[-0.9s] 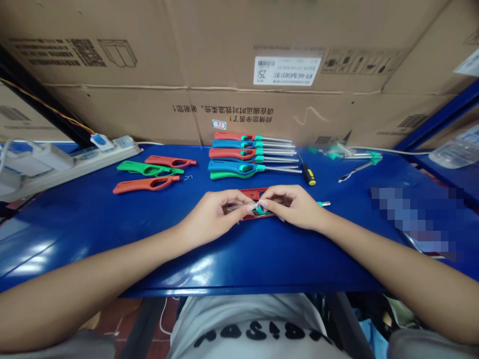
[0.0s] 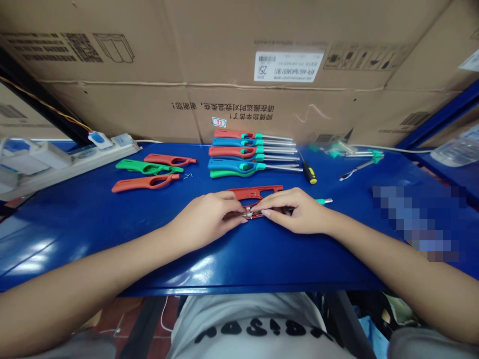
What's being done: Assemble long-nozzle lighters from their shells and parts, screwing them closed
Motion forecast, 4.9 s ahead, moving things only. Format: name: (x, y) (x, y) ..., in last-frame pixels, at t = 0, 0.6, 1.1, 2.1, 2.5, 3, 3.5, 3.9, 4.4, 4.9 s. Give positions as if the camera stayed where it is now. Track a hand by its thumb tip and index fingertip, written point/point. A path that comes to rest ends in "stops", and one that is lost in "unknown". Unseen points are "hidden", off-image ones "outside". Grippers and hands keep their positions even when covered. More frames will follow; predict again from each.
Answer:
red lighter cover half: (252, 191) (252, 191) (252, 191) (252, 191) (252, 191) (252, 191) (252, 191) (251, 192) (253, 185) (252, 204)
left hand: (245, 219)/(248, 217) (246, 218)/(248, 218) (247, 217)/(249, 217) (244, 216)/(248, 217) (245, 216)/(248, 217) (245, 216)/(245, 217) (246, 216)/(248, 217) (241, 205)/(242, 204) (241, 200)/(248, 183) (246, 217)/(245, 206)
right hand: (265, 214)/(252, 213) (265, 218)/(249, 214) (265, 219)/(248, 215) (268, 216)/(268, 214) (270, 215)/(270, 216) (274, 210)/(272, 212) (271, 211)/(271, 214) (276, 197)/(267, 196) (274, 188)/(276, 187) (269, 208)/(261, 194)

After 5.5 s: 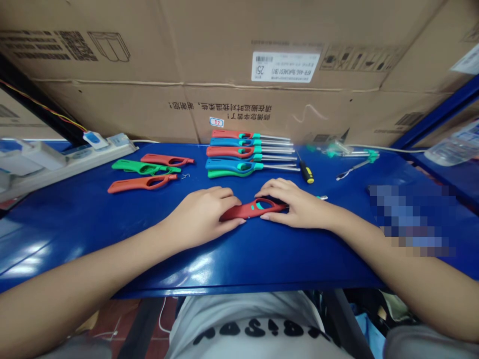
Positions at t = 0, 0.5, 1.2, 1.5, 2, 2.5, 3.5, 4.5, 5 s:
red long-nozzle lighter body: (251, 211) (252, 208) (254, 199) (254, 207) (252, 205) (252, 210) (249, 192) (248, 203) (245, 179)
red lighter cover half: (249, 209) (250, 207) (253, 198) (251, 206) (249, 204) (251, 209) (247, 192) (247, 203) (243, 179)
left hand: (241, 219)/(237, 212) (237, 216)/(237, 207) (238, 204)/(233, 201) (246, 215)/(243, 201) (247, 214)/(247, 197) (249, 218)/(247, 208) (239, 200)/(235, 195) (244, 211)/(236, 213) (233, 184)/(232, 179)
right hand: (263, 217)/(255, 202) (266, 214)/(258, 202) (271, 204)/(275, 200) (272, 202)/(275, 204) (267, 217)/(257, 201) (265, 214)/(258, 209) (279, 190)/(273, 186) (272, 204)/(269, 203) (278, 186)/(275, 174)

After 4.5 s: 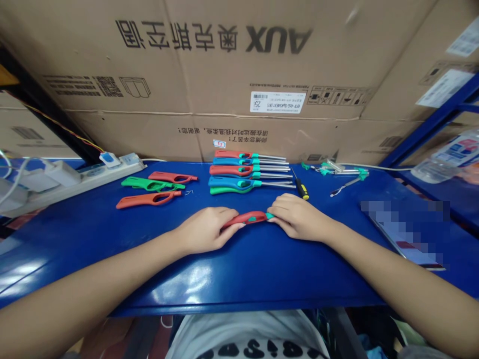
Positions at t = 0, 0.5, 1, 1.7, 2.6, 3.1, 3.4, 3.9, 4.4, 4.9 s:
red long-nozzle lighter body: (248, 218) (250, 195) (244, 147) (245, 150) (240, 153) stops
red lighter cover half: (246, 218) (243, 196) (237, 150) (237, 153) hidden hidden hidden hidden hidden hidden
red lighter shell half: (172, 178) (172, 178) (172, 178) hidden (171, 178) (242, 218) (253, 232) (248, 202) (247, 246) (250, 234)
red lighter cover half: (172, 177) (172, 177) hidden hidden (173, 176) (242, 216) (253, 230) (245, 221) (245, 211) (248, 211)
left hand: (244, 226)/(236, 228) (234, 200)/(233, 196) (231, 151)/(229, 149) (227, 148)/(224, 147) (184, 178)/(180, 183) (245, 223)/(240, 222) (250, 236)/(255, 230) (242, 228)/(243, 196) (237, 221)/(237, 206) (241, 246)/(239, 230)
right hand: (270, 219)/(267, 218) (275, 202)/(272, 191) (266, 220)/(255, 207) (265, 221)/(255, 212) (266, 219)/(256, 212) (265, 230)/(259, 214) (263, 236)/(262, 237) (276, 201)/(275, 201) (270, 233)/(281, 235) (323, 179)/(317, 175)

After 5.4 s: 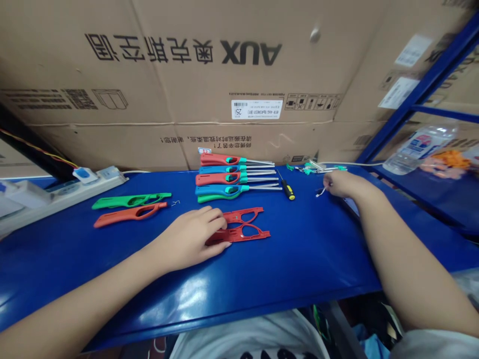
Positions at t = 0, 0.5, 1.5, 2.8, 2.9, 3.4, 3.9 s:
red lighter shell half: (237, 234) (233, 233) (229, 235) (230, 239) (231, 239) (230, 246) (230, 246)
metal nozzle tube with wires: (329, 187) (318, 188) (296, 183) (278, 210) (277, 210) (286, 219) (290, 222)
pile of assembled long-nozzle lighters: (226, 182) (226, 182) (226, 182) (226, 182) (226, 182) (226, 182) (228, 195)
left hand: (227, 242)/(223, 234) (224, 240)/(220, 234) (216, 242)/(215, 236) (226, 253)/(217, 240) (228, 248)/(219, 238) (211, 216)/(215, 213) (197, 217)/(210, 201)
right hand: (329, 189)/(324, 189) (328, 193)/(317, 189) (299, 188)/(294, 187) (274, 211)/(269, 212) (273, 213)/(268, 214) (284, 221)/(282, 221) (269, 210)/(268, 206)

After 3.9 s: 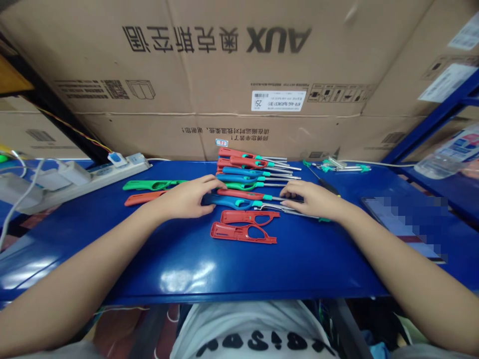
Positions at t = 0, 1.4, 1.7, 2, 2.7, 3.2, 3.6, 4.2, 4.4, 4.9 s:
pile of assembled long-nozzle lighters: (246, 183) (243, 174) (246, 169) (247, 169) (249, 168) (249, 171) (249, 170) (251, 171) (251, 171) (245, 176)
left hand: (213, 204)/(226, 190) (222, 188)/(227, 181) (223, 181)/(226, 176) (227, 184)/(229, 176) (227, 179)/(229, 174) (223, 183)/(225, 177) (225, 178)/(224, 172) (231, 184)/(227, 173) (227, 185)/(224, 173) (246, 237)/(241, 222)
right hand: (283, 203)/(281, 199) (275, 181)/(274, 181) (273, 177)/(271, 175) (277, 180)/(275, 176) (279, 175)/(276, 178) (277, 190)/(274, 182) (279, 187)/(275, 177) (282, 187)/(280, 182) (282, 193)/(281, 189) (288, 214)/(290, 215)

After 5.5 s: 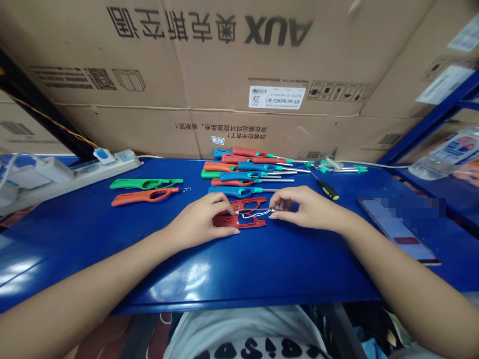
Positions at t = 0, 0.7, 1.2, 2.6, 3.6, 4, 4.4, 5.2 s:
metal nozzle tube with wires: (288, 211) (281, 221) (281, 223) (275, 225) (272, 225) stops
left hand: (238, 231)/(234, 218) (236, 224)/(240, 219) (233, 228)/(237, 217) (230, 229)/(238, 220) (233, 229)/(235, 225) (232, 227)/(233, 226) (232, 226)/(234, 228) (233, 220)/(235, 220)
right hand: (271, 217)/(272, 212) (264, 227)/(269, 222) (267, 229)/(266, 226) (267, 228)/(266, 229) (256, 229)/(256, 228) (255, 224)/(253, 224) (255, 227)/(248, 228) (251, 226)/(254, 224)

